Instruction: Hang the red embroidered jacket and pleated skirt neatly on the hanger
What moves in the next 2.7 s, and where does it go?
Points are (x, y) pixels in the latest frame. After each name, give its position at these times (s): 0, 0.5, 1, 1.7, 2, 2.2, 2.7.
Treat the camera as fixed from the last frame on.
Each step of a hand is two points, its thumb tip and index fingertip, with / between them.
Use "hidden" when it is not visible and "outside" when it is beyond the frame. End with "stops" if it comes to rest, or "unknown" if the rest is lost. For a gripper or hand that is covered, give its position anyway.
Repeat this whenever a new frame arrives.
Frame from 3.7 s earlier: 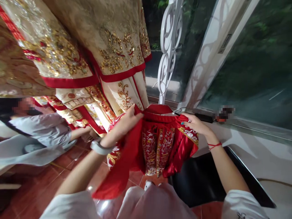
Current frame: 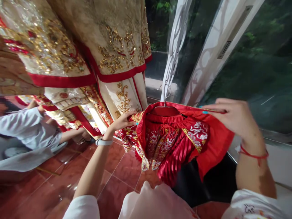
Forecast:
red embroidered jacket: (153, 134) (144, 139) (150, 148) (153, 141) (152, 139) (155, 136) (156, 137)
left hand: (137, 122)/(139, 115) (141, 124)/(135, 115) (139, 125)/(133, 123) (125, 122)/(128, 118) (122, 118)/(124, 116) (120, 123)/(122, 118) (120, 128)/(120, 125)
right hand: (205, 109)/(199, 110) (188, 131)/(191, 118) (191, 137)/(186, 124) (194, 120)/(196, 110) (191, 114)/(188, 111) (198, 115)/(195, 111) (190, 127)/(193, 119)

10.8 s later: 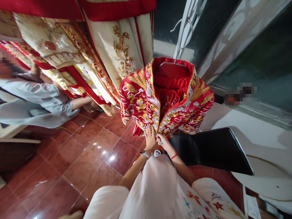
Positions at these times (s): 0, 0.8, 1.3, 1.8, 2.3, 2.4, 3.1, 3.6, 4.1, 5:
left hand: (155, 136)/(152, 127) (158, 130)/(159, 130) (158, 131)/(159, 131) (159, 130)/(158, 130) (159, 127)/(158, 129) (160, 127)/(158, 129) (162, 118)/(159, 122) (141, 112)/(139, 110) (125, 78)/(124, 79) (141, 103)/(134, 93)
right hand: (155, 133)/(158, 138) (159, 130)/(161, 134) (159, 129)/(161, 134) (159, 127)/(161, 132) (159, 128)/(162, 132) (161, 124)/(163, 129) (165, 105)/(168, 113) (210, 86)/(209, 86) (206, 77)/(202, 84) (181, 105)/(183, 97)

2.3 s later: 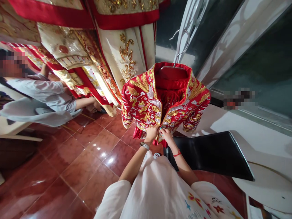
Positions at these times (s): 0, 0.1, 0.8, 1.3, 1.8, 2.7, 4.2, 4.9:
left hand: (159, 129)/(158, 130) (160, 128)/(158, 130) (162, 119)/(159, 123) (142, 112)/(140, 110) (128, 79)/(128, 81) (142, 103)/(137, 93) unknown
right hand: (159, 128)/(162, 133) (161, 125)/(163, 130) (165, 106)/(168, 113) (207, 89)/(206, 89) (204, 81)/(201, 87) (180, 107)/(183, 99) (179, 117)/(184, 118) (162, 102)/(161, 103)

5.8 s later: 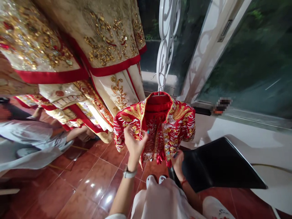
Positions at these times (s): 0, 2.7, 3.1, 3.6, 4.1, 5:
red embroidered jacket: (154, 127) (232, 179) stops
red pleated skirt: (155, 139) (154, 126) (154, 129) (153, 129) (153, 130) (152, 131)
left hand: (144, 131)/(135, 127) (155, 139)/(156, 144) (158, 172)/(159, 174) (155, 124)/(156, 115) (159, 127)/(157, 132) (134, 146)/(132, 140)
right hand: (170, 148)/(175, 146) (169, 153)/(165, 149) (159, 125)/(158, 121) (152, 135)/(154, 139) (167, 132)/(163, 132) (192, 156)/(192, 149)

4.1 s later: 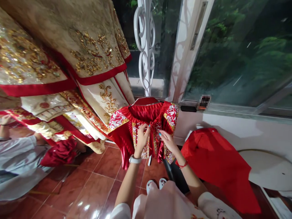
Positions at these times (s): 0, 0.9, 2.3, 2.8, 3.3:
red pleated skirt: (145, 131) (144, 133) (147, 131) (149, 147) (153, 162)
left hand: (149, 127)/(148, 132) (128, 149)/(125, 144) (116, 120)/(117, 110) (118, 143)/(122, 136) (128, 172)/(134, 162)
right hand: (158, 131)/(155, 132) (184, 151)/(184, 145) (174, 107)/(170, 100) (170, 132)/(169, 132) (171, 141)/(166, 140)

